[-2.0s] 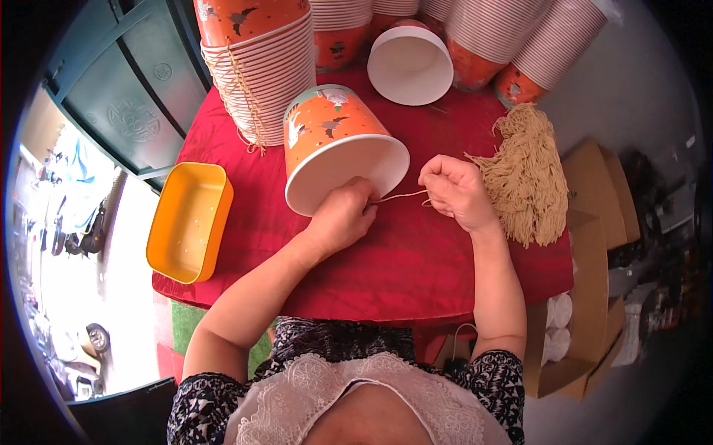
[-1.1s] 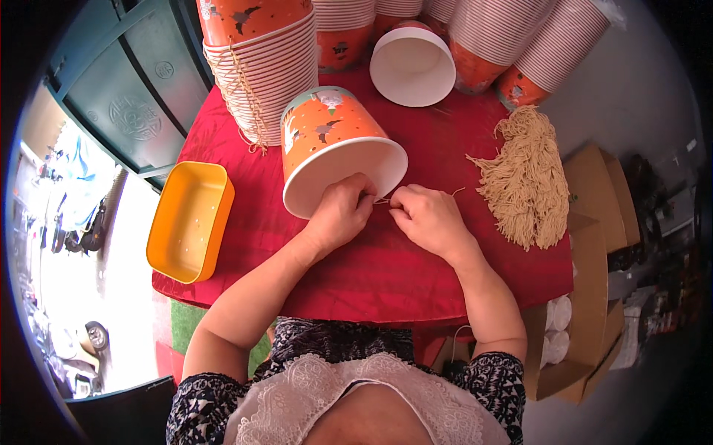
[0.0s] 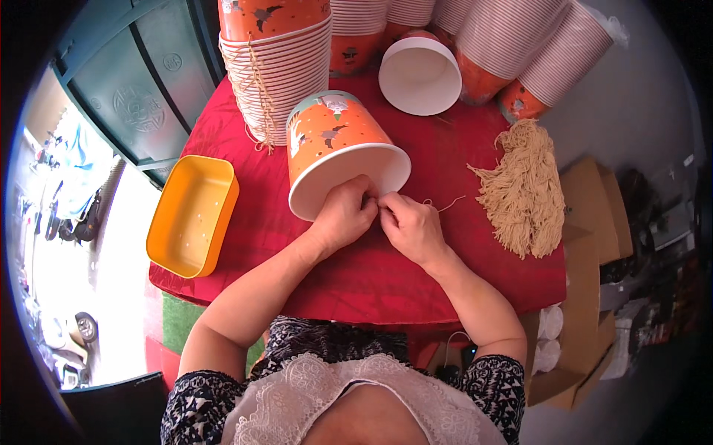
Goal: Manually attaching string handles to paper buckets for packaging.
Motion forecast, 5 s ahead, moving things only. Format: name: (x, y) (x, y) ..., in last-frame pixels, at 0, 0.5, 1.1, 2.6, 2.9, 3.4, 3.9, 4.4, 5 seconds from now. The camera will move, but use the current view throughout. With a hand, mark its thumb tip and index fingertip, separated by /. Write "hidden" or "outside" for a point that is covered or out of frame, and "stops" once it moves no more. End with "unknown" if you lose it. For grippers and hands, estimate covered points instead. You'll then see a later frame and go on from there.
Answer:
orange Halloween paper bucket: (343, 150) (341, 149) (340, 149) (343, 148) (344, 146) (344, 147) (345, 146) (344, 165) (364, 214)
tan twine string: (429, 201) (423, 199) (415, 197) (417, 200) (414, 202) (411, 203) (383, 220) (407, 210) (417, 192)
left hand: (371, 200)/(372, 194) (364, 202)/(366, 199) (365, 204)/(364, 197) (361, 203)/(359, 200) (362, 204)/(358, 200) (358, 199)/(355, 198) (358, 194)/(354, 192) (389, 245)/(386, 234) (331, 259)/(375, 154)
right hand: (383, 209)/(386, 205) (382, 199)/(386, 198) (377, 205)/(380, 203) (379, 208)/(381, 207) (388, 215)/(382, 212) (391, 224)/(392, 227) (389, 222)/(394, 223) (408, 169)/(405, 171) (410, 155)/(411, 151)

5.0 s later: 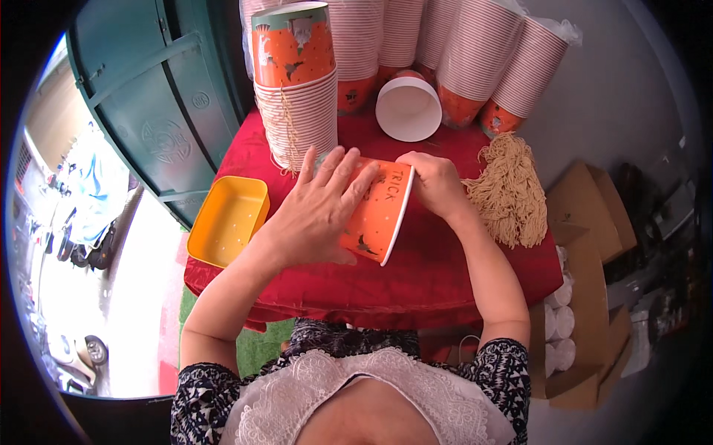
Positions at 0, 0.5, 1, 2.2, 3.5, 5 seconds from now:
orange Halloween paper bucket: (370, 209) (367, 187) (344, 197) (351, 198) (351, 198) (341, 196)
tan twine string: (409, 192) (413, 171) (403, 206) (396, 209) (372, 215) (356, 223)
left hand: (347, 249)/(374, 163) (359, 239)/(330, 159) (364, 238)/(297, 189) (378, 266)/(381, 263) (340, 204)/(334, 207) (353, 224)/(340, 227)
right hand: (401, 168)/(402, 165) (432, 185)/(419, 180) (465, 224)/(444, 246) (411, 229)/(409, 212) (363, 255)/(376, 265) (381, 235)/(378, 217)

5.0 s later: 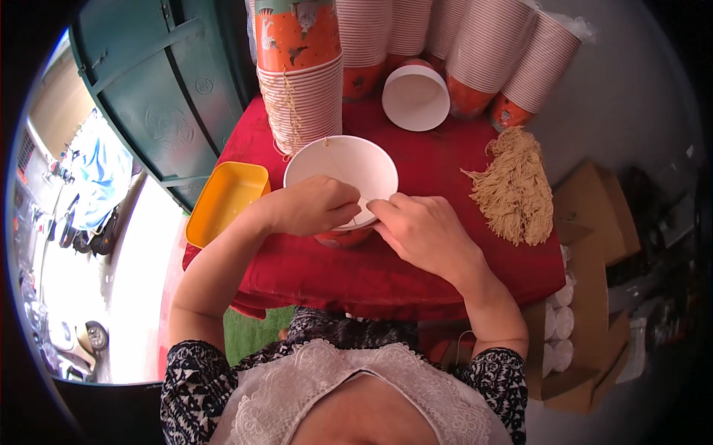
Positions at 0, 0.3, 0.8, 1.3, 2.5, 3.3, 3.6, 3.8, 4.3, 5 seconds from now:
orange Halloween paper bucket: (343, 184) (350, 161) (361, 144) (360, 165) (359, 157) stops
tan twine string: (359, 211) (347, 158) (360, 151) (360, 188) (367, 186) (346, 240) (346, 241) (346, 242) (340, 219) (340, 231)
left hand: (355, 212)/(342, 215) (349, 203)/(336, 203) (365, 206)/(363, 202) (371, 220)/(369, 214) (385, 212)/(387, 208) (385, 200)/(381, 203) (383, 201)/(381, 204) (383, 200)/(381, 203) (382, 198)/(377, 202) (377, 203)/(377, 199)
right hand: (384, 225)/(382, 207) (384, 212)/(389, 214) (387, 197)/(395, 203) (393, 212)/(396, 213) (386, 210)/(378, 201) (392, 199)/(391, 192) (392, 200)/(389, 190) (392, 200)/(390, 194) (390, 201)/(391, 199) (391, 199)/(387, 194)

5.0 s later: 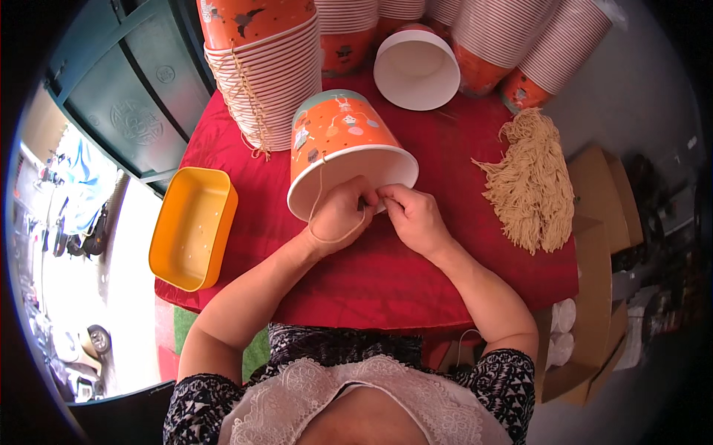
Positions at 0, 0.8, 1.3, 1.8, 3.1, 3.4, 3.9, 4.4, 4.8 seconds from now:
orange Halloween paper bucket: (346, 149) (346, 152) (345, 151) (343, 153) (342, 151) (349, 148) (342, 148) (341, 148) (328, 151)
tan twine string: (325, 241) (335, 252) (334, 253) (323, 241) (319, 218) (327, 220) (334, 230) (333, 228) (335, 218)
right hand: (387, 200)/(382, 193) (388, 201)/(378, 186) (386, 205)/(378, 196) (382, 209)/(382, 204) (386, 217)/(387, 217) (388, 216)/(388, 216) (385, 208)/(385, 206) (385, 209)/(383, 204) (393, 218)/(389, 215)

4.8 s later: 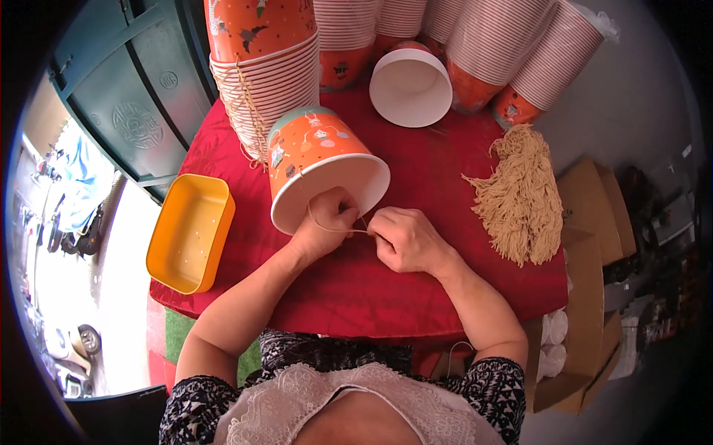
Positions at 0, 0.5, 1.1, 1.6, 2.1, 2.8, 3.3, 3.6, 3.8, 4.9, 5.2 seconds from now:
tan twine string: (329, 229) (342, 247) (344, 248) (344, 240) (342, 236) (335, 227) (336, 222) (340, 226) (339, 227) (335, 225) (334, 223)
right hand: (385, 231)/(380, 227) (380, 219)/(381, 209) (381, 211)/(378, 208) (373, 213)/(376, 210) (373, 215)/(375, 214) (370, 216)/(374, 212) (372, 219)/(371, 217) (370, 222)/(370, 218) (369, 220)/(371, 219) (370, 220)/(371, 218) (371, 227)/(372, 223)

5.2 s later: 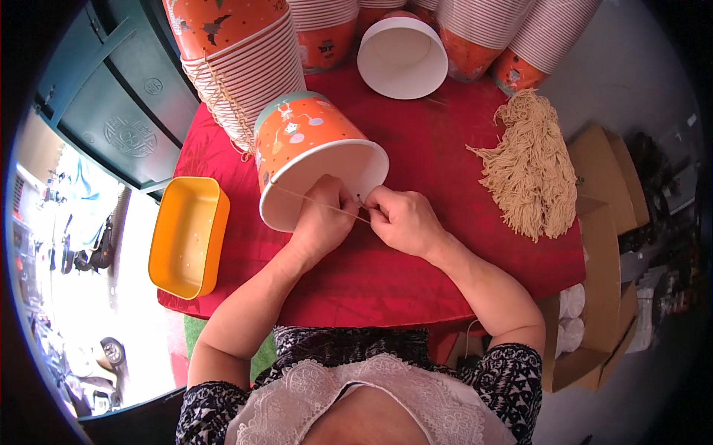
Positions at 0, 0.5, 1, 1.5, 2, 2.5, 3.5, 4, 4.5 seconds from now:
orange Halloween paper bucket: (316, 155) (319, 153) (322, 150) (326, 148) (339, 128) (306, 135) (243, 189) (262, 193) (280, 205)
tan twine string: (334, 208) (336, 207) (339, 203) (358, 206) (359, 208) (330, 244) (297, 281) (295, 279) (315, 304)
left hand: (349, 203)/(344, 204) (351, 200)/(344, 202) (356, 199)/(348, 198) (358, 195)/(350, 197) (370, 227)/(368, 223) (221, 204)/(248, 191) (168, 249)/(211, 197) (181, 226)/(233, 187) (229, 230)/(271, 193)
right hand: (373, 210)/(374, 205) (380, 214)/(380, 210) (380, 212)/(380, 212) (403, 180)/(406, 178) (394, 156)/(399, 173) (383, 158)/(392, 178) (338, 207)/(355, 214) (348, 234)/(357, 239) (278, 293)/(269, 265)

